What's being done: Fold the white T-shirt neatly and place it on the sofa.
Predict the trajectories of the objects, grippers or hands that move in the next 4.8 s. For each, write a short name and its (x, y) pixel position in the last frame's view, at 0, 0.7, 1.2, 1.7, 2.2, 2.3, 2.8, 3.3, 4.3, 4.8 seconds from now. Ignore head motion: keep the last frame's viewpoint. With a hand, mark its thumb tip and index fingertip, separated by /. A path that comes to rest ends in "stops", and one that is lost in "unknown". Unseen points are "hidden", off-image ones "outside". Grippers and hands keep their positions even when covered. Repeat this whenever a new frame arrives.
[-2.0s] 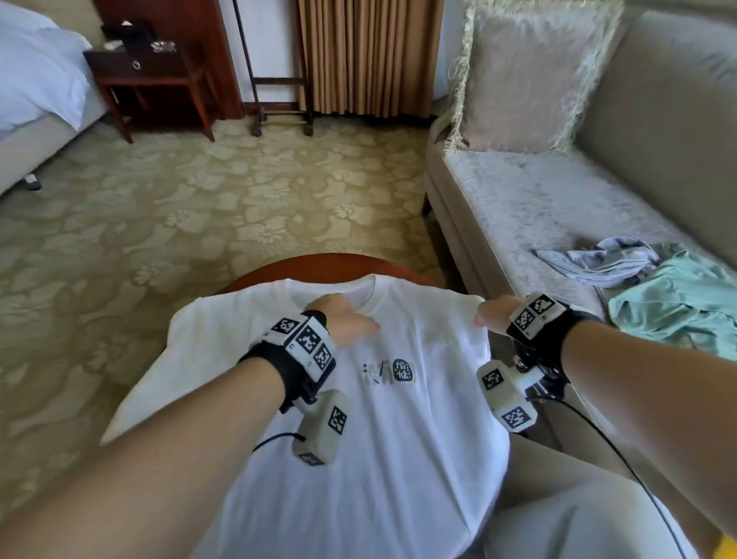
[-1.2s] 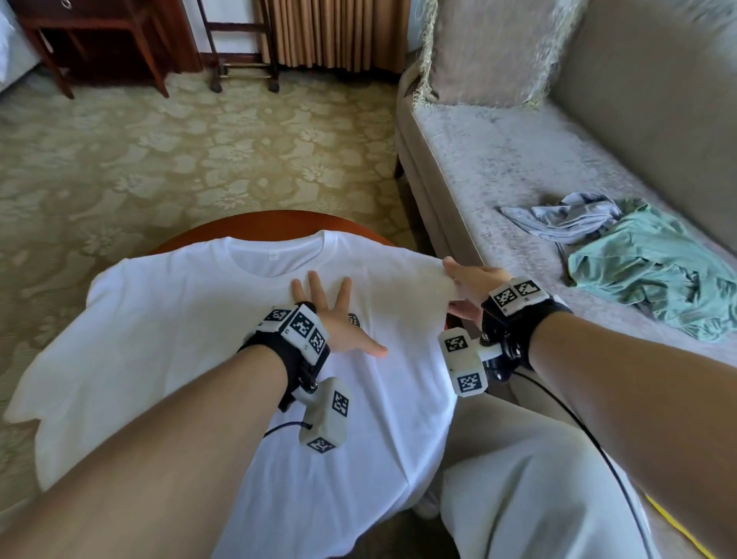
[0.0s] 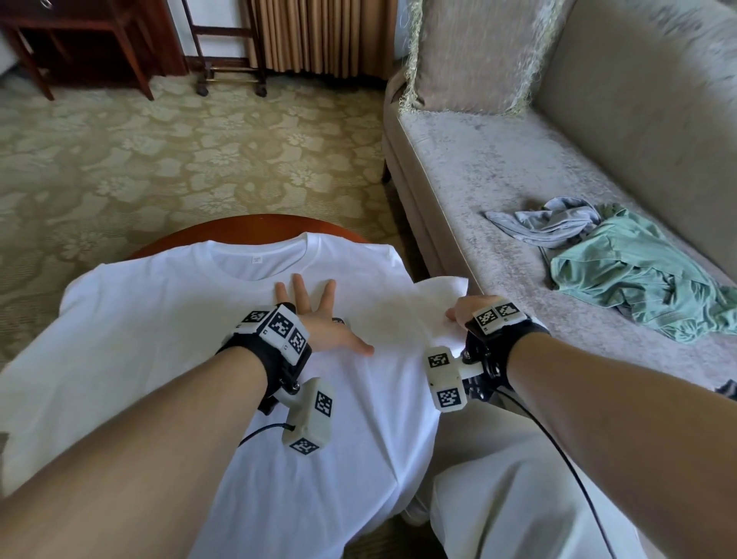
white T-shirt: (253, 383) (238, 404) (239, 402) (232, 408) (242, 405) (243, 407) (235, 410) (235, 409) (242, 405) (236, 409)
left hand: (376, 345)/(329, 287) (90, 293)/(89, 281) (39, 365)/(11, 371) (52, 380)/(5, 397) (67, 377)/(16, 398) (74, 388)/(37, 403) (37, 343)/(22, 356) (75, 355)/(44, 371) outside/(7, 386) (5, 362)/(40, 370)
right hand: (453, 317)/(456, 320) (177, 303)/(181, 295) (89, 364)/(139, 306) (92, 360)/(138, 307) (95, 361)/(142, 307) (95, 361)/(142, 307) (89, 362)/(141, 306) (122, 366)/(136, 310) (75, 377)/(136, 308) (77, 376)/(138, 308)

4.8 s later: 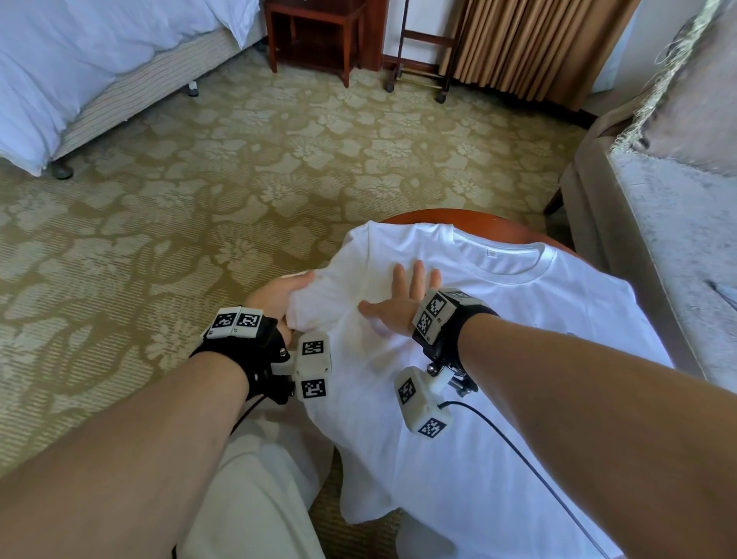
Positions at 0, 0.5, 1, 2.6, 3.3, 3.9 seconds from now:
white T-shirt: (474, 386) (477, 386) (485, 390) (489, 372) (491, 346) (499, 351)
left hand: (327, 275)/(325, 289) (344, 260)/(309, 262) (412, 329)/(404, 319) (565, 287)/(516, 269) (636, 353)/(614, 287) (641, 355)/(616, 287)
right hand: (358, 305)/(398, 266) (379, 279)/(411, 242) (383, 235)/(406, 262) (625, 302)/(633, 309) (663, 348)/(655, 365) (725, 338)/(706, 343)

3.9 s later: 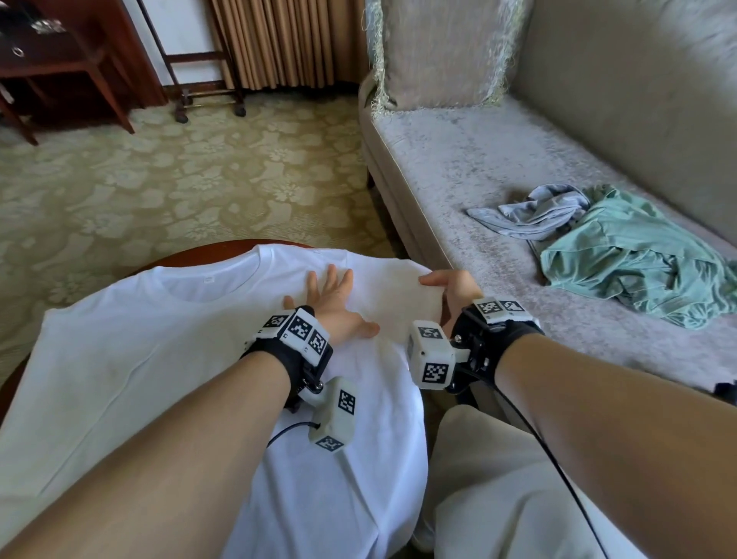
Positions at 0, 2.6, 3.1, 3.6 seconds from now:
white T-shirt: (225, 403) (223, 367) (198, 436) (186, 535)
left hand: (378, 327)/(346, 268) (50, 251)/(46, 240) outside outside
right hand: (418, 284)/(413, 293) (319, 213)/(331, 217) unknown

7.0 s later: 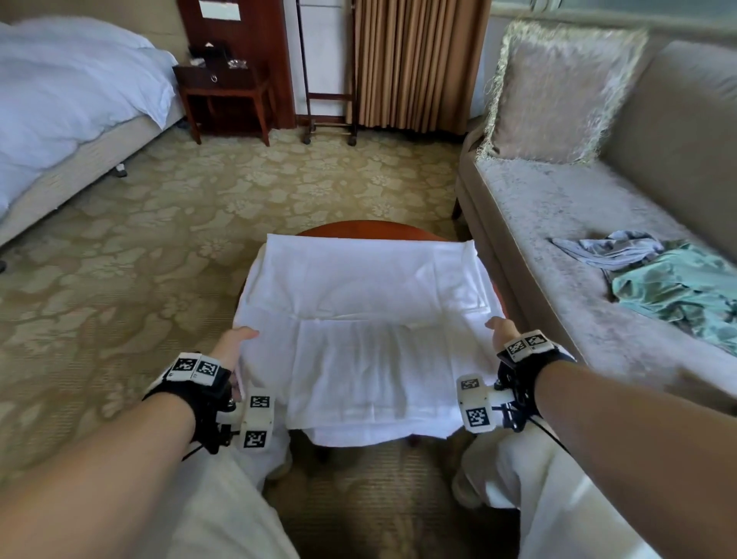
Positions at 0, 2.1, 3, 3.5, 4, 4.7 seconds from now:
white T-shirt: (368, 334) (369, 299) (373, 288) (368, 283) (363, 284) (350, 296)
left hand: (263, 338)/(266, 350) (236, 252)/(232, 238) (261, 234)/(257, 231) (329, 275)/(325, 259) (349, 320)/(319, 278) (308, 321)/(271, 314)
right hand: (487, 326)/(487, 326) (515, 266)/(514, 268) (490, 254)/(489, 257) (452, 272)/(466, 272) (439, 307)/(459, 290) (386, 313)/(416, 286)

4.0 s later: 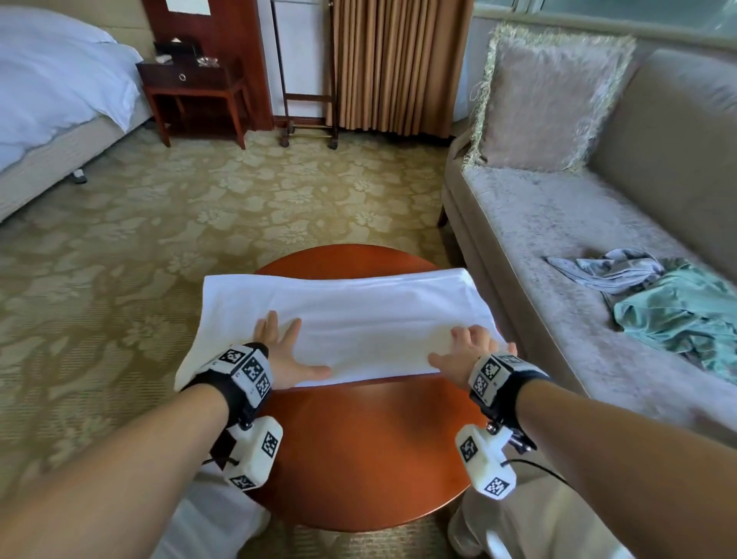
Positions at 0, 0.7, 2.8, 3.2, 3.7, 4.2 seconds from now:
white T-shirt: (346, 327) (331, 345) (391, 422) (406, 464) (390, 411) (380, 351)
left hand: (329, 374)/(295, 320) (280, 379)/(235, 373) (339, 477)/(301, 449) (321, 404)/(306, 406) (319, 374)/(315, 350) (333, 271)/(300, 283)
right hand: (433, 355)/(455, 329) (373, 364)/(406, 326) (482, 484)/(489, 443) (526, 397)/(533, 382) (470, 364)/(477, 349) (442, 271)/(446, 271)

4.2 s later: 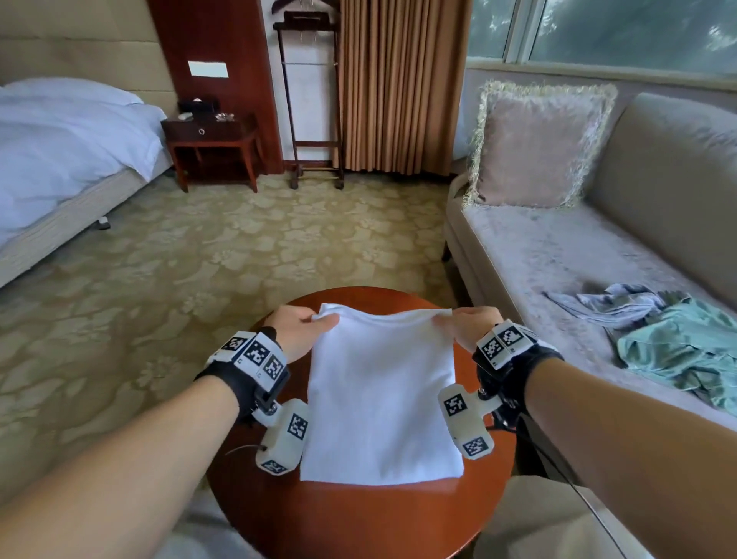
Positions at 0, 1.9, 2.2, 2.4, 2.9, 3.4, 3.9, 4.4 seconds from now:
white T-shirt: (382, 395) (388, 407) (388, 415) (397, 440) (403, 462) (405, 466) (400, 452) (405, 427)
left hand: (337, 319)/(306, 332) (363, 465)/(336, 401) (354, 472)/(317, 458) (357, 492)/(328, 492) (340, 501)/(327, 486) (343, 534)/(338, 503) (322, 441)/(314, 427) (329, 396)/(311, 407)
right hand: (439, 316)/(443, 315) (443, 452)/(489, 415) unknown

